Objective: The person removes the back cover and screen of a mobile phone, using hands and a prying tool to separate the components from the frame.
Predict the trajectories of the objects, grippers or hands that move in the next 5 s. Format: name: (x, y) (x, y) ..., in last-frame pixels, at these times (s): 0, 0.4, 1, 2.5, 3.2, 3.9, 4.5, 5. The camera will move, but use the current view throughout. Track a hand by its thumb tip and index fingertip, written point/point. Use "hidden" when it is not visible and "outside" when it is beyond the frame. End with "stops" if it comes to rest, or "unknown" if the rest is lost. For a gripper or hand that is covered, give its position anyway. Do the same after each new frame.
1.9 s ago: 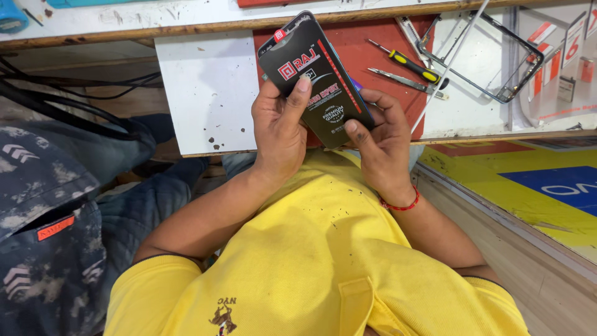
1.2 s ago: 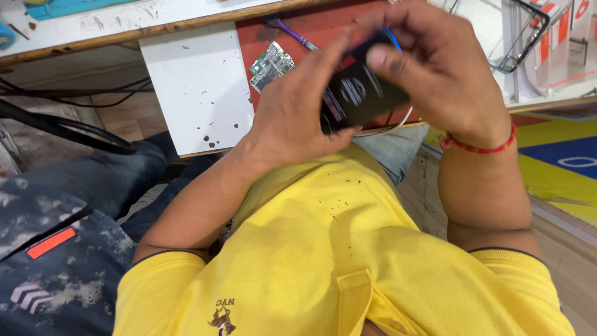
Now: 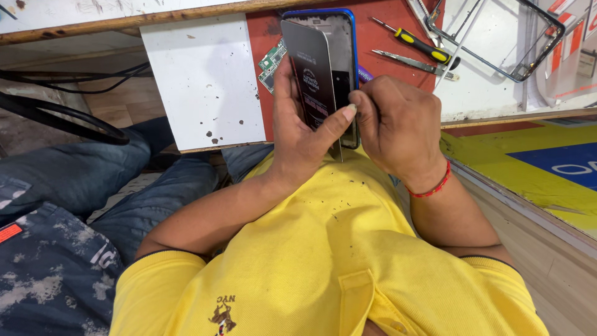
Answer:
black phone screen panel with red printed film: (312, 86) (313, 92) (319, 145) (311, 140) (310, 133) (296, 121) (276, 118) (275, 117)
blue phone body frame: (334, 79) (338, 88) (330, 154) (325, 150) (324, 142) (310, 119) (292, 107) (287, 103)
left hand: (346, 109)/(304, 53) (345, 117)/(315, 64) (325, 154)/(345, 146) (314, 145)/(342, 138) (311, 147)/(339, 126) (297, 136)/(316, 99) (302, 136)/(282, 92) (296, 131)/(275, 85)
right hand: (356, 92)/(365, 97) (365, 102)/(369, 92) (345, 153)/(337, 146) (330, 169)/(319, 163) (344, 128)/(352, 100) (308, 179)/(334, 102) (314, 139)/(337, 146) (315, 138)/(336, 144)

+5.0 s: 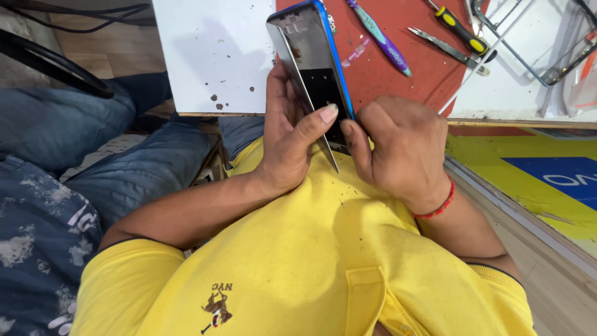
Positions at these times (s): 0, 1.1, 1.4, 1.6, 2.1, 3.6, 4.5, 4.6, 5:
black phone screen panel with red printed film: (301, 91) (299, 87) (316, 95) (311, 91) (328, 123) (327, 102) (278, 69) (277, 69) (281, 83)
blue phone body frame: (319, 77) (318, 75) (340, 84) (333, 79) (344, 138) (348, 102) (296, 57) (295, 58) (299, 67)
left hand: (327, 111)/(304, 54) (327, 107)/(299, 57) (351, 124)/(316, 61) (340, 112)/(309, 58) (332, 126)/(349, 131) (351, 106)/(350, 79) (322, 85)/(279, 50) (327, 90)/(276, 47) (343, 108)/(271, 61)
right hand: (345, 121)/(367, 130) (353, 120)/(367, 129) (357, 112)/(375, 125) (355, 114)/(367, 116) (355, 157)/(348, 153) (368, 159)/(378, 121) (352, 127)/(369, 126) stops

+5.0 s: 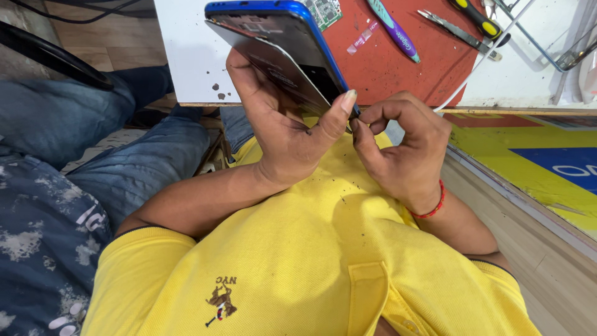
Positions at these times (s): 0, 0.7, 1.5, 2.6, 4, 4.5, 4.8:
black phone screen panel with red printed film: (282, 73) (283, 74) (311, 42) (358, 37) (344, 119) (346, 120) (349, 124)
blue phone body frame: (300, 56) (302, 57) (326, 32) (389, 48) (358, 138) stops
left hand: (346, 99)/(271, 49) (348, 101)/(274, 49) (329, 39)/outside (372, 71)/(405, 19) (350, 126)/(368, 128) (347, 127)/(372, 127) (355, 142)/(380, 125)
right hand: (359, 120)/(372, 118) (360, 115)/(376, 113) (357, 117)/(370, 104) (353, 119)/(365, 107) (339, 183)/(334, 172) (334, 175)/(324, 172) (382, 138)/(386, 118)

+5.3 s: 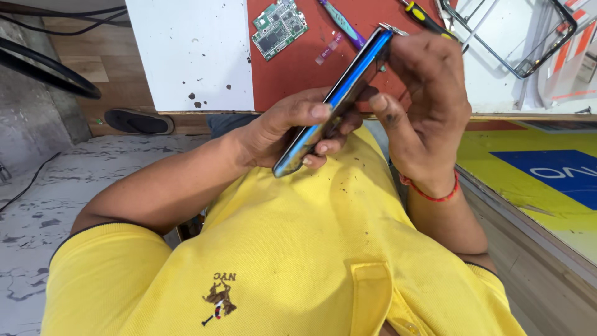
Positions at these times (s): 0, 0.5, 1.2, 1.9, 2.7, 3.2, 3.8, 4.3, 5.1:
black phone screen panel with red printed film: (330, 95) (375, 83) hidden hidden hidden hidden hidden (320, 45) (351, 101)
blue phone body frame: (336, 101) (376, 96) (324, 61) (319, 66) (318, 66) (313, 63) (290, 52) (330, 44) (354, 86)
left hand: (321, 111)/(367, 104) (274, 95)/(343, 91) (325, 55)/(314, 33) (328, 74)/(320, 41) (321, 70)/(316, 41) (296, 48)/(312, 45) (227, 8)/(316, 15) (289, 33)/(312, 7) (323, 73)/(363, 84)
right hand: (377, 90)/(401, 38) (451, 81)/(448, 65) (370, 86)/(364, 73) (355, 98)/(344, 87) (338, 116)/(338, 75) (342, 139)/(337, 74) (304, 151)/(341, 67) (340, 122)/(346, 81) (393, 57)/(395, 49)

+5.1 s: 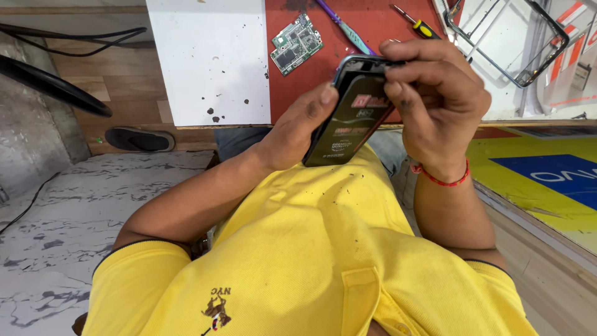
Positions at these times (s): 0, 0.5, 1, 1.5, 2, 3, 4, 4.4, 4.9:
black phone screen panel with red printed film: (353, 117) (371, 141) (339, 107) (283, 76) (305, 94) (293, 71) (279, 78) (288, 82) (305, 87)
blue phone body frame: (354, 103) (363, 108) (340, 90) (317, 67) (332, 83) (327, 64) (315, 69) (317, 72) (332, 76)
left hand: (326, 92)/(362, 100) (356, 160)/(348, 152) (334, 117)/(348, 113) (276, 83)/(291, 76) (293, 99)/(306, 93) (281, 78)/(300, 70) (266, 67)/(291, 69) (275, 73)/(320, 71) (297, 91)/(326, 87)
right hand: (390, 77)/(392, 69) (438, 93)/(418, 74) (383, 104)/(380, 81) (352, 115)/(353, 100) (345, 110)/(366, 118) (364, 118)/(365, 119) (350, 129)/(366, 137) (341, 128)/(361, 137) (346, 106)/(368, 122)

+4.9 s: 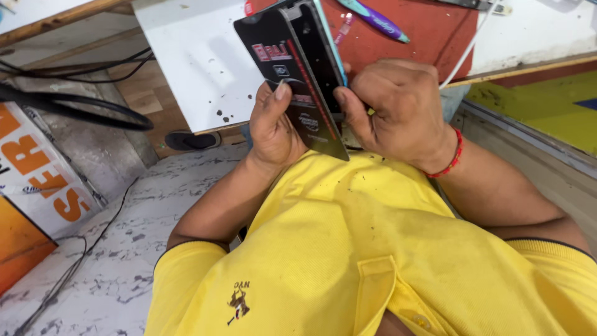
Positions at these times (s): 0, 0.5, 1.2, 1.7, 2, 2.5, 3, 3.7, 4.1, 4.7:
black phone screen panel with red printed film: (293, 86) (296, 102) (311, 121) (326, 125) (296, 105) (278, 84) (289, 87) (313, 73) (332, 59) (343, 68)
blue phone body frame: (317, 67) (320, 80) (339, 124) (341, 136) (331, 100) (317, 70) (329, 67) (306, 74) (324, 59) (352, 67)
left hand: (284, 92)/(315, 79) (287, 101)/(322, 88) (295, 109)/(335, 98) (312, 106)/(338, 115) (282, 88)/(310, 88) (260, 82)/(281, 79) (281, 90)/(302, 87) (312, 88)/(241, 45) (320, 85)/(301, 38) (340, 139)/(316, 71)
right hand: (339, 96)/(367, 108) (340, 111)/(371, 114) (359, 125)/(350, 123) (361, 146)/(343, 143) (376, 120)/(365, 83) (354, 107)/(359, 112) (360, 92)/(359, 68) (337, 111)/(342, 52) (339, 117)/(362, 43) (373, 88)/(347, 57)

